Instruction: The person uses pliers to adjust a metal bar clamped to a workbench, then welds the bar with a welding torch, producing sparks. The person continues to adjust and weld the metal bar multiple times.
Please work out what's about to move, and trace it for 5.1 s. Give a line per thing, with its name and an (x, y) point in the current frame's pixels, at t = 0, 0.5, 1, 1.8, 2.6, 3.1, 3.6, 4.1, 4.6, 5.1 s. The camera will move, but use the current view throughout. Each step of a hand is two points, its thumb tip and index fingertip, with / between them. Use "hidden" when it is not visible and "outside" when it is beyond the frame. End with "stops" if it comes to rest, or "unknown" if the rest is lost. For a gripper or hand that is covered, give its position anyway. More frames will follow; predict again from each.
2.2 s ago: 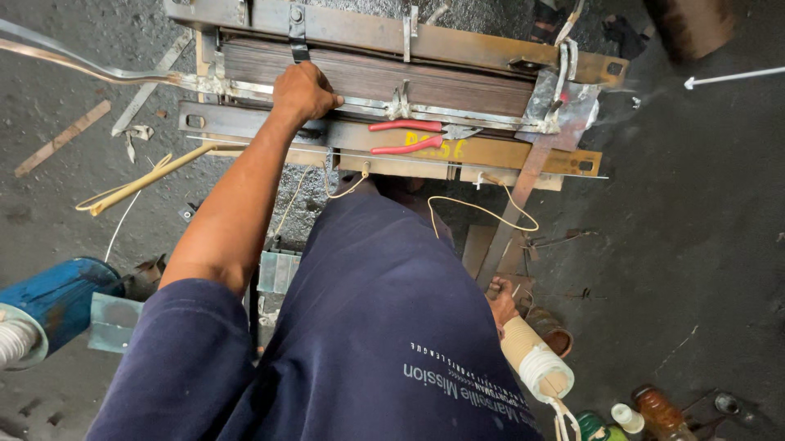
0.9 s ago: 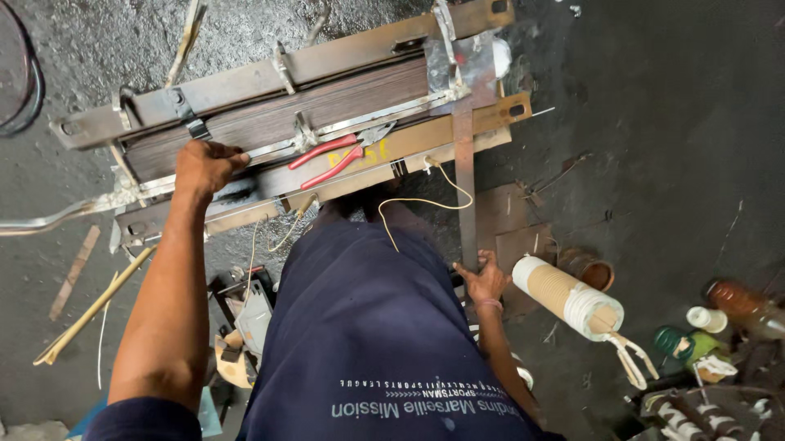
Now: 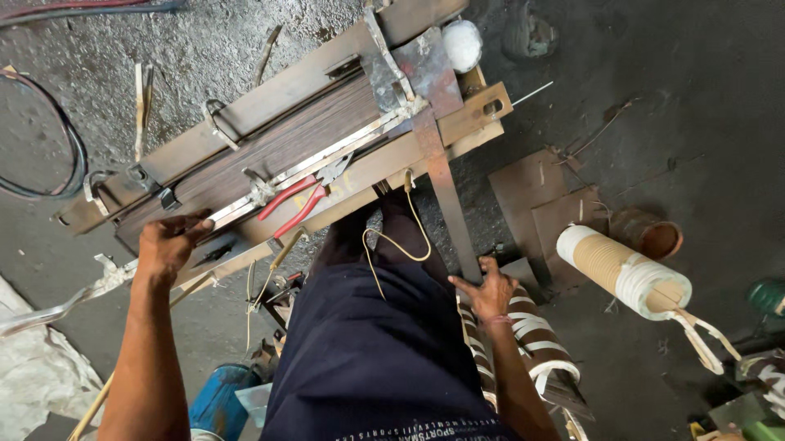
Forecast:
red-handled pliers: (307, 192) (307, 192) (307, 192) (307, 192) (307, 192) (307, 192) (306, 190) (290, 209) (439, 388) (557, 331)
long metal strip with square plate: (439, 165) (437, 163) (430, 176) (404, 204) (412, 205) (423, 195) (429, 190) stops
left hand: (210, 224)/(201, 217) (211, 224)/(203, 214) (214, 221)/(206, 214) (218, 217)/(205, 219) (222, 216)/(208, 219) (219, 230)/(196, 220) (289, 223)/(288, 211) (281, 237)/(280, 227) outside/(372, 427) (359, 384)/(353, 354)
right hand: (450, 280)/(480, 261) (459, 280)/(489, 259) (448, 299)/(479, 286) (414, 322)/(443, 314) (417, 313)/(442, 306) (434, 284)/(464, 279) (437, 276)/(466, 269) (483, 282)/(505, 283) outside/(426, 338) (518, 321)/(523, 317)

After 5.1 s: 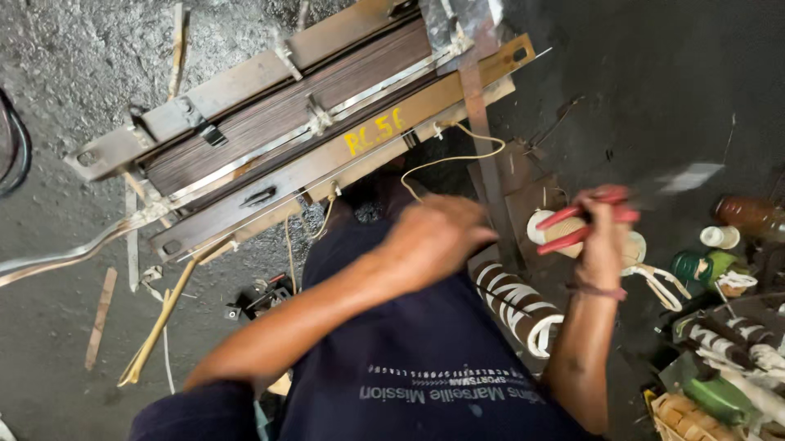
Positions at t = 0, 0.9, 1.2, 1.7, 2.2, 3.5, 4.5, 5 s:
red-handled pliers: (619, 206) (507, 194) (530, 214) (559, 203) (547, 170) (569, 135) outside outside
long metal strip with square plate: (478, 120) (489, 96) (504, 115) (534, 99) (508, 82) (499, 96) stops
left hand: (487, 239)/(478, 214) (288, 145)/(274, 144) (289, 144)/(274, 140) (293, 144)/(281, 145) (289, 147)/(276, 151) (552, 182)/(554, 185) stops
right hand: (588, 201)/(589, 200) (491, 199)/(507, 189) (513, 219)/(530, 206) (542, 213)/(557, 194) (534, 181)/(545, 165) (549, 144)/(564, 144) outside outside

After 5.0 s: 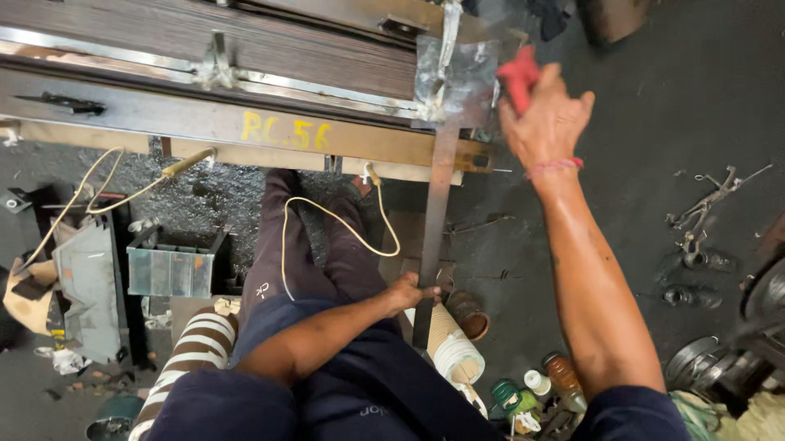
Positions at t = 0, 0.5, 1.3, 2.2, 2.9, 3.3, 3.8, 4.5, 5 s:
red-handled pliers: (519, 76) (511, 129) (492, 117) (489, 128) (479, 137) (531, 196) (451, 268) (471, 267) (507, 219)
left hand: (439, 292)/(439, 295) (440, 290)/(440, 291) (441, 289)/(439, 291) (439, 289)/(435, 296) (439, 289)/(440, 292) (439, 279)/(441, 273) (438, 258)/(443, 255) (449, 333)/(458, 316) (349, 132)/(301, 73)
right hand: (507, 109)/(540, 91) (517, 161)/(527, 120) (508, 144)/(507, 105) (491, 157)/(500, 129) (484, 171)/(504, 135) (513, 225)/(516, 216) (441, 287)/(453, 270) (461, 256)/(463, 241) (488, 241)/(486, 232)

